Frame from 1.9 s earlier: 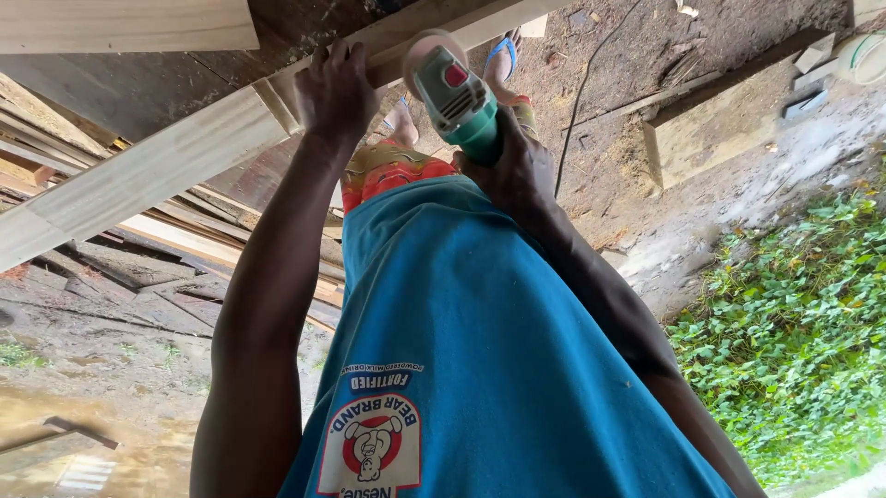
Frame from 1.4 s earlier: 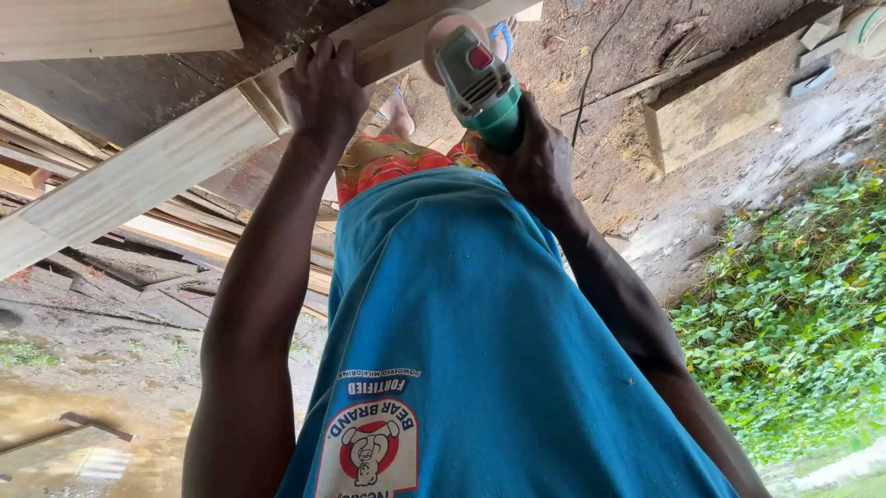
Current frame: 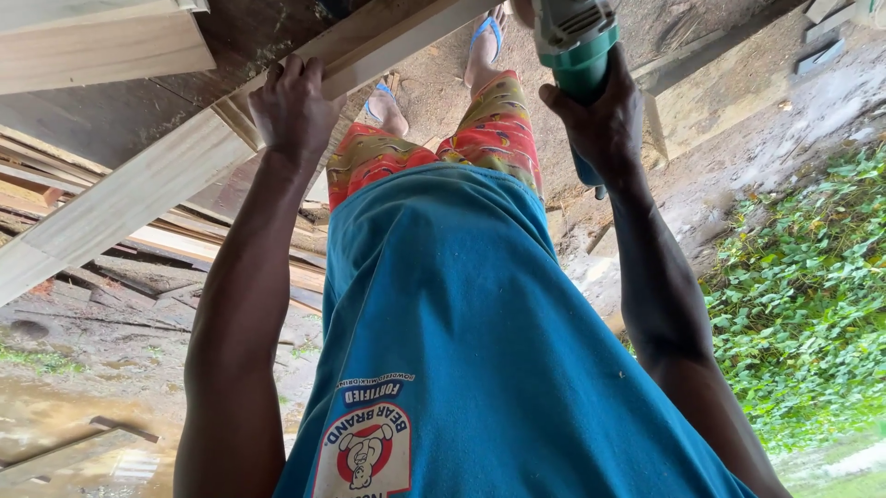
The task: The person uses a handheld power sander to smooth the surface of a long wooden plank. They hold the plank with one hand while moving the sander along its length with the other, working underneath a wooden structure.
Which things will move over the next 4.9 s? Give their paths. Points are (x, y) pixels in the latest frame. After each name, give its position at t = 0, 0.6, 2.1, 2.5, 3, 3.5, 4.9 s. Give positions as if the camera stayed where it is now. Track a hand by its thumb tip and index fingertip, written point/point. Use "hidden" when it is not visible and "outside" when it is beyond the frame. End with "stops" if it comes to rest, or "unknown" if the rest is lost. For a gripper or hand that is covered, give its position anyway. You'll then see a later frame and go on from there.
green and grey handheld power sander: (576, 44) (517, 78) (592, 42) (655, 85) (617, 121) (594, 137) (466, 84)
short pale wooden board: (381, 48) (376, 54) (392, 36) (416, 47) (369, 55) (374, 52) (367, 45)
left hand: (348, 94)/(317, 74) (334, 87)/(317, 71) (342, 92)/(317, 76) (403, 164)/(344, 63) (351, 141)/(351, 79) (330, 108)/(348, 50) (332, 89)/(320, 54)
right hand: (541, 91)/(576, 56) (494, 126)/(525, 84) (554, 84)/(590, 58) (612, 110)/(643, 84) (576, 141)/(602, 134) (553, 165)/(580, 142) (449, 128)/(482, 87)

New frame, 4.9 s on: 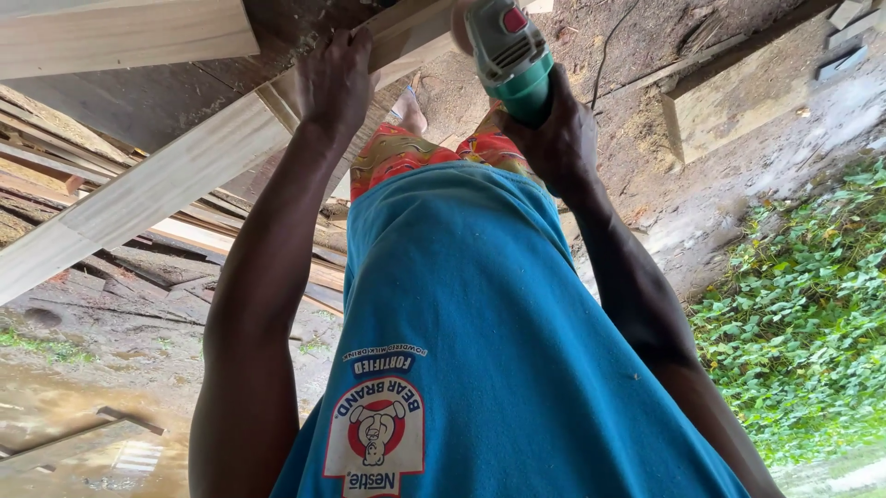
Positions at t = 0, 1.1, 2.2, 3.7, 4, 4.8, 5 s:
green and grey handheld power sander: (515, 72) (670, 31) (528, 53) (716, 19) (697, 105) (674, 163) (650, 157)
short pale wooden board: (408, 35) (423, 30) (443, 10) (453, 5) (466, 18) outside (485, 10)
left hand: (371, 78)/(362, 42) (372, 78)/(361, 33) (370, 67)/(359, 47) (368, 69)/(351, 27) (447, 67)/(471, 86) (472, 45)/(457, 20) (430, 58)/(420, 39)
right hand: (495, 116)/(530, 76) (623, 62)/(657, 42) (507, 106)/(546, 65) (663, 61)/(697, 42) (651, 131)/(680, 123) (631, 172)/(655, 171) (608, 179)/(633, 161)

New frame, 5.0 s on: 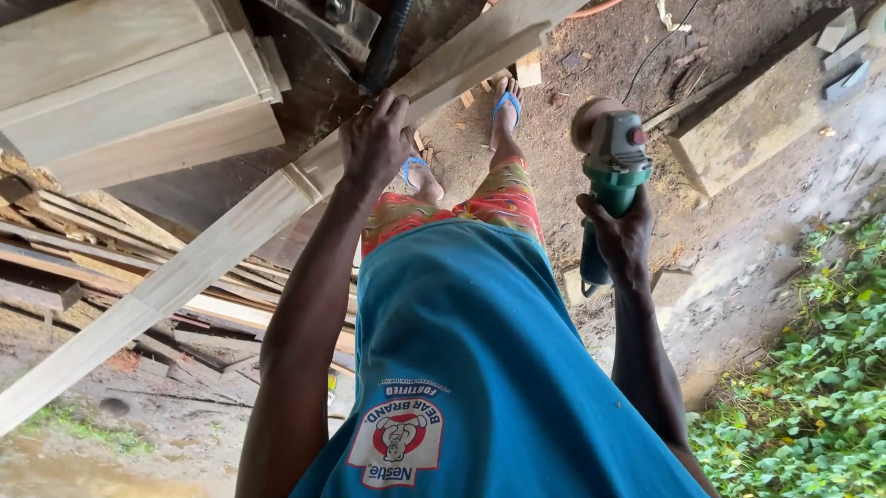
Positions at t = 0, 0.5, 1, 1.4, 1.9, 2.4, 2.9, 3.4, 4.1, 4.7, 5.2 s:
green and grey handheld power sander: (616, 173) (490, 146) (467, 143) (497, 130) (542, 109) (591, 90) (448, 146) (500, 124) (557, 105) (651, 107) (597, 149)
short pale wooden board: (450, 80) (429, 101) (412, 113) (413, 110) (416, 109) (413, 112) (414, 106) (419, 104) (420, 105) (435, 93) (429, 82)
left hand: (415, 125)/(403, 111) (388, 139)/(363, 115) (387, 143)/(364, 122) (387, 145)/(360, 122) (374, 137)/(362, 123) (386, 146)/(359, 124) (367, 130)/(357, 124) (378, 142)/(358, 121) (379, 144)/(356, 122) (406, 139)/(376, 107) (396, 149)/(371, 72)
right hand: (581, 198)/(604, 180) (481, 188)/(506, 155) (463, 183)/(491, 136) (486, 169)/(511, 134) (518, 147)/(547, 113) (560, 126)/(588, 105) (453, 185)/(469, 138) (493, 161)/(518, 125) (534, 141)/(564, 111) (609, 137)/(640, 117) (562, 172)/(590, 165)

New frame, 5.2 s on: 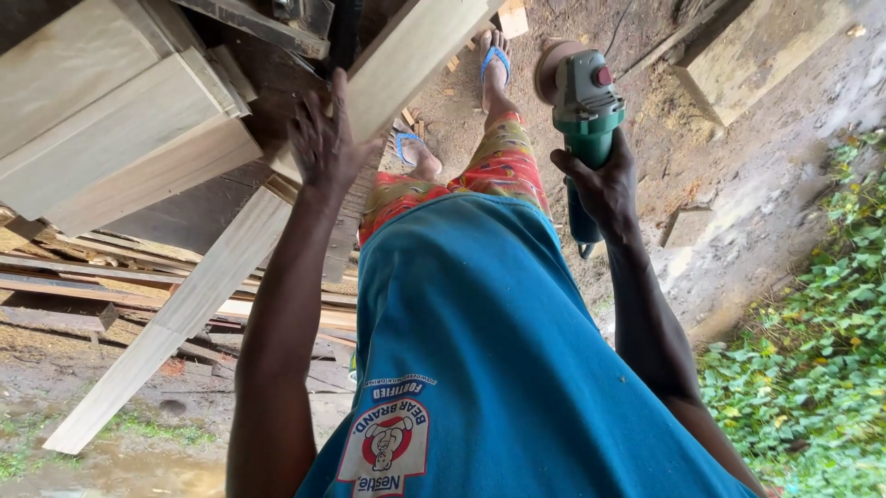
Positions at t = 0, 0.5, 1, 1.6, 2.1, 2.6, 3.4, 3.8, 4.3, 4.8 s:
green and grey handheld power sander: (587, 118) (584, 127) (467, 129) (440, 127) (473, 106) (497, 88) (559, 51) (443, 124) (485, 90) (622, 74)
short pale wooden board: (399, 69) (397, 93) (390, 92) (376, 104) (380, 102) (385, 104) (386, 105) (389, 90) stops
left hand: (379, 143)/(335, 70) (357, 175)/(354, 155) (348, 140)/(337, 121) (358, 140)/(337, 116) (359, 142)/(336, 123) (354, 139)/(335, 122) (359, 141)/(335, 114) (353, 142)/(337, 119) (344, 136)/(337, 126) (365, 134)/(345, 111)
right hand: (552, 148)/(582, 134) (549, 161)/(579, 148) (465, 173)/(487, 133) (441, 168)/(458, 112) (466, 150)/(488, 105) (484, 132)/(510, 88) (528, 95)/(555, 61) (452, 171)/(467, 111) (479, 143)/(506, 99) (577, 106)/(612, 93)

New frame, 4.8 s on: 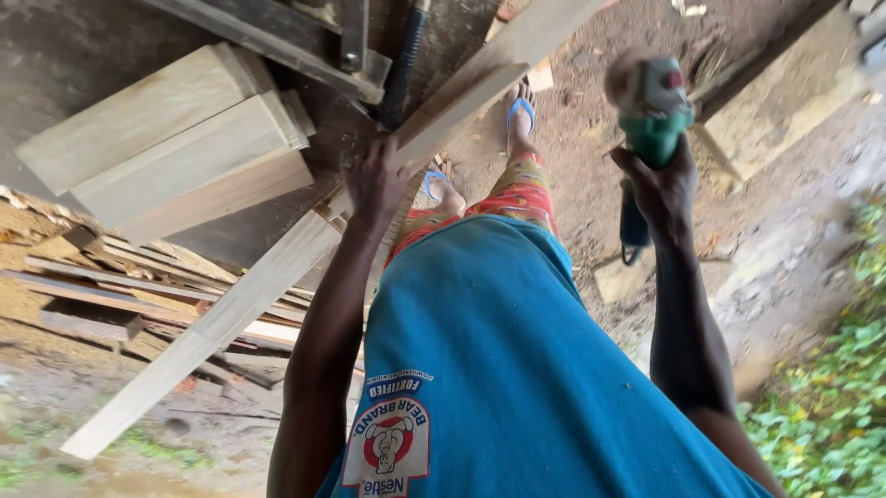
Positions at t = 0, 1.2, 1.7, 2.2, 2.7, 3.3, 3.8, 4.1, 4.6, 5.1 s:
green and grey handheld power sander: (653, 125) (562, 185) (552, 187) (558, 190) (594, 171) (605, 171) (470, 171) (452, 181) (476, 164) (501, 144)
short pale wooden board: (432, 131) (250, 300) (243, 291) stops
short pale wooden board: (138, 118) (138, 118) (138, 118) (145, 113) (237, 91) (443, 118) (423, 139) stops
left hand: (410, 166)/(394, 145) (281, 300)/(236, 278) (200, 203)/(94, 147) (177, 161)/(108, 110) (267, 167)/(252, 165) (424, 145)/(414, 150) (393, 183)/(381, 169) (378, 180)/(378, 167) (376, 183)/(377, 172) (374, 188)/(376, 166)
right hand: (611, 150)/(643, 141) (533, 198)/(556, 189) (527, 207)/(543, 197) (527, 218)/(552, 210) (556, 195)/(577, 182) (568, 196)/(593, 183) (469, 215)/(495, 184) (458, 218)/(470, 173) (475, 205)/(497, 165) (497, 187)/(514, 156)

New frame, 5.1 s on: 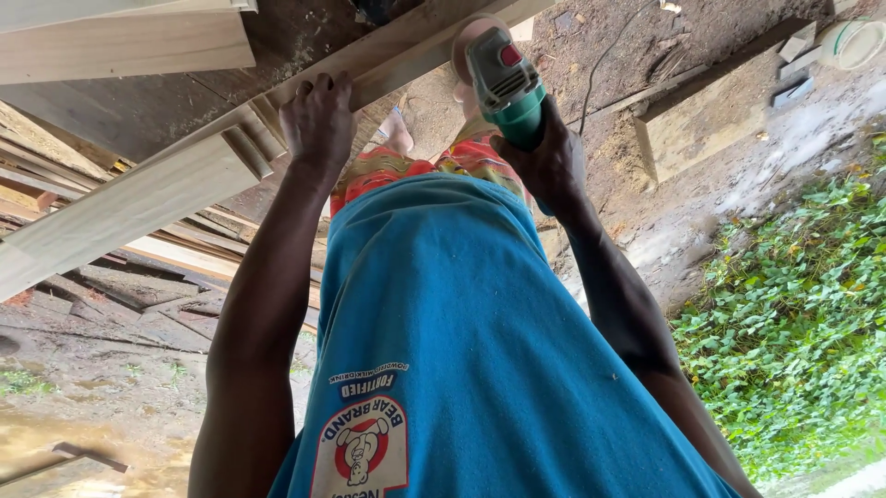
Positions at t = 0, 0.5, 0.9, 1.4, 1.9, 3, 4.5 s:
green and grey handheld power sander: (511, 94) (552, 77) (586, 64) (564, 76) (457, 114) (581, 63) (541, 69)
left hand: (334, 106)/(342, 78) (336, 105)/(341, 79) (341, 105)/(342, 78) (340, 104)/(342, 81) (353, 105)/(339, 86) stops
right hand: (495, 144)/(520, 111) (525, 123)/(555, 82) (554, 107)/(585, 81) (533, 124)/(567, 89) (455, 161)/(475, 105) (557, 108)/(589, 82) (526, 125)/(557, 84)

